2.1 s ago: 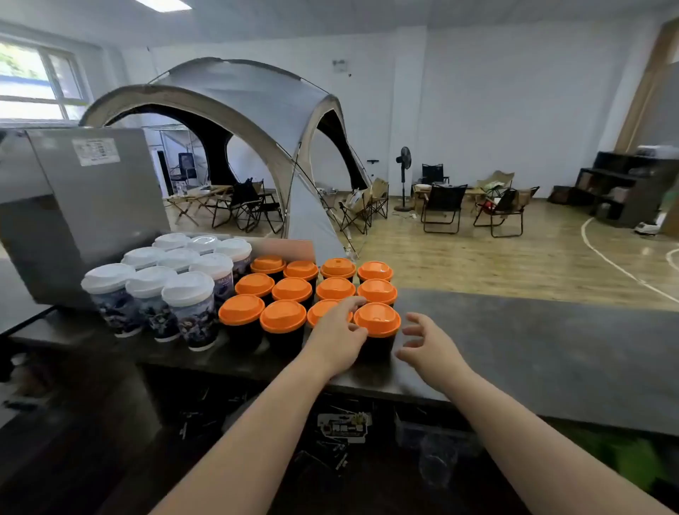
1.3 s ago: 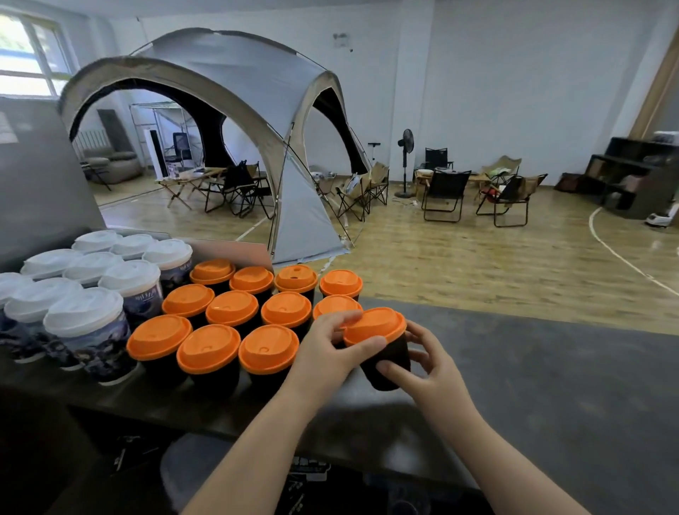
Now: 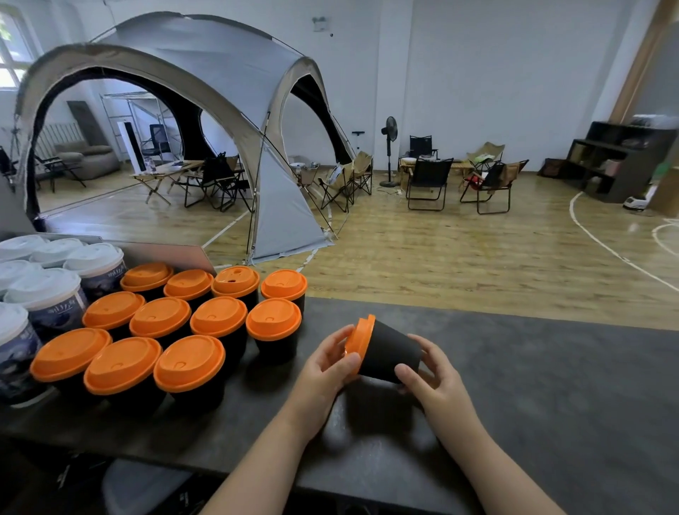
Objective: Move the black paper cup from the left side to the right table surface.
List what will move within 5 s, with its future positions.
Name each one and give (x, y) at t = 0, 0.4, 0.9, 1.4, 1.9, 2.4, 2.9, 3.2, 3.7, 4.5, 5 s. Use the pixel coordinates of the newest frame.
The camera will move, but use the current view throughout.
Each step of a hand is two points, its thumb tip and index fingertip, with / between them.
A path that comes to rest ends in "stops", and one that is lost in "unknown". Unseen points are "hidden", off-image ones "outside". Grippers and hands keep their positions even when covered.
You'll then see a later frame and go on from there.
black paper cup with orange lid: (383, 349) (381, 350) (379, 354) (377, 350) (381, 348) (386, 345) (566, 373) outside outside outside outside
left hand: (361, 359)/(357, 332) (360, 364)/(356, 331) (365, 357)/(356, 330) (358, 350)/(361, 339) (353, 362)/(350, 337) (368, 351)/(359, 314) (532, 390)/(520, 337) outside outside outside outside
right hand: (392, 370)/(405, 338) (395, 374)/(403, 340) (386, 382)/(401, 340) (389, 383)/(412, 335) (396, 377)/(408, 340) (391, 382)/(410, 337) (553, 411)/(569, 357) outside outside outside outside

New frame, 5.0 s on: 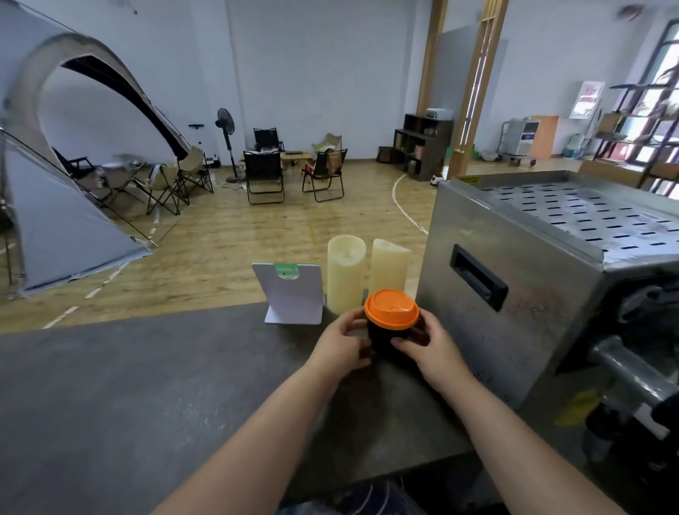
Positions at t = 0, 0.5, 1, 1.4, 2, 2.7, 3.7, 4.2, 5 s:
left hand: (365, 344)/(369, 308) (276, 363)/(290, 348) outside unknown
right hand: (391, 340)/(406, 308) (329, 359)/(329, 331) outside outside outside outside outside outside outside

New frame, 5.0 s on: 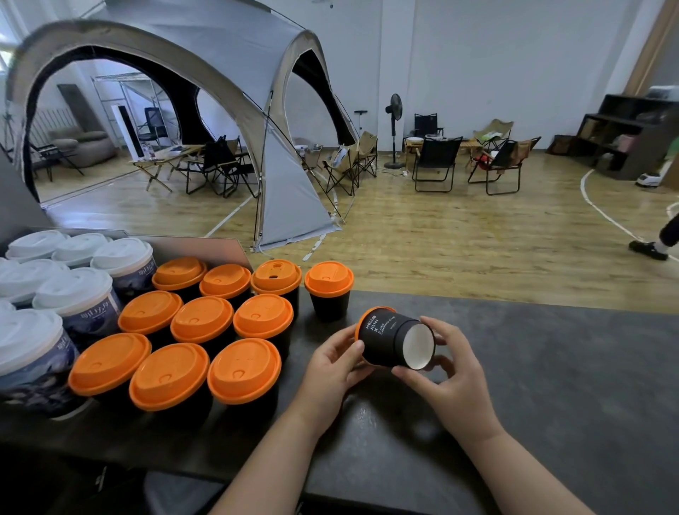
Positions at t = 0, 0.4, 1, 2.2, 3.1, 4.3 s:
black paper cup with orange lid: (394, 339) (379, 339) (381, 345) (453, 348) outside outside
left hand: (362, 349)/(368, 328) (348, 336)/(362, 335) (374, 350)/(361, 319) (432, 366)/(427, 326) outside outside
right hand: (399, 371)/(420, 322) (391, 375)/(413, 317) (401, 358)/(399, 330) (473, 377)/(485, 345) outside outside

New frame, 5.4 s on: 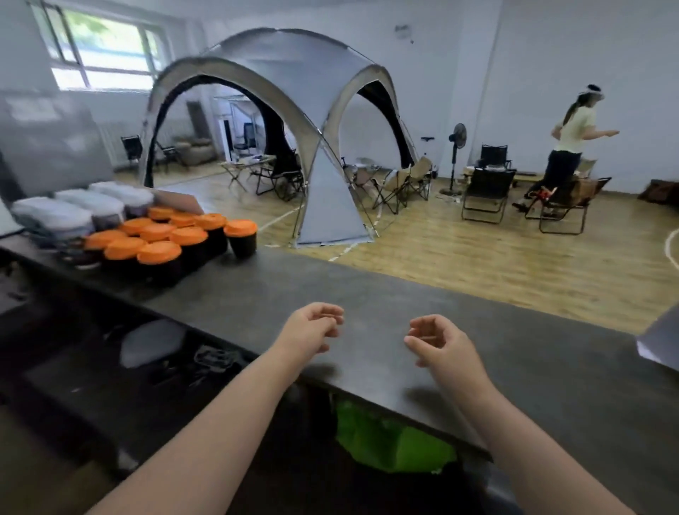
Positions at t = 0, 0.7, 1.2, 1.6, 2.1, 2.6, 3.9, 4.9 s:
black paper cup with orange lid: (161, 262) (161, 262) (169, 265) (189, 253) (191, 262) stops
left hand: (328, 323)/(343, 316) (139, 271)/(134, 264) (159, 272)/(158, 258) (173, 267)/(180, 250) (173, 256)/(193, 256) (173, 255)/(192, 251) (184, 262)/(196, 262) (178, 274)/(195, 248)
right hand: (406, 339)/(410, 328) (188, 278)/(195, 261) (173, 278)/(185, 256) (175, 267)/(200, 250) (179, 266)/(204, 258) (173, 268)/(210, 253) (186, 275)/(200, 256) (184, 270)/(212, 251)

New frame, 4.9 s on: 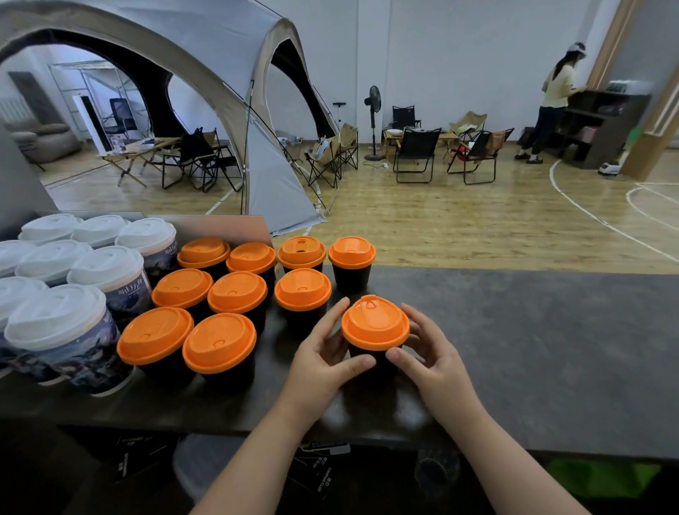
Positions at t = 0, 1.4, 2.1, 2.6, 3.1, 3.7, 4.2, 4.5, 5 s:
black paper cup with orange lid: (375, 337) outside outside outside outside outside outside outside outside
left hand: (370, 363)/(348, 306) outside outside outside outside outside outside outside outside
right hand: (387, 355)/(400, 306) outside outside outside outside outside outside outside outside

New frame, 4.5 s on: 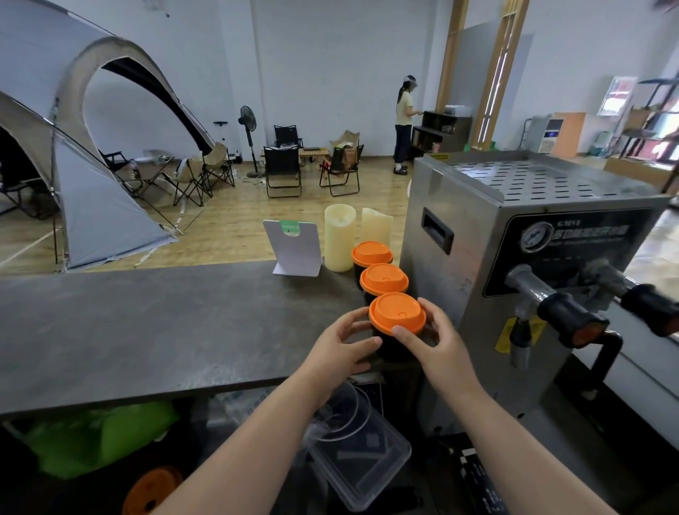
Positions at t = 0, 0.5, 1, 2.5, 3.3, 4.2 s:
black paper cup with orange lid: (396, 325) (399, 326) (379, 329) hidden hidden hidden
left hand: (380, 339)/(374, 305) (378, 346)/(374, 311) (215, 338)/(225, 329) outside outside outside
right hand: (395, 327)/(417, 296) (397, 329)/(426, 296) (272, 333)/(274, 319) outside outside outside

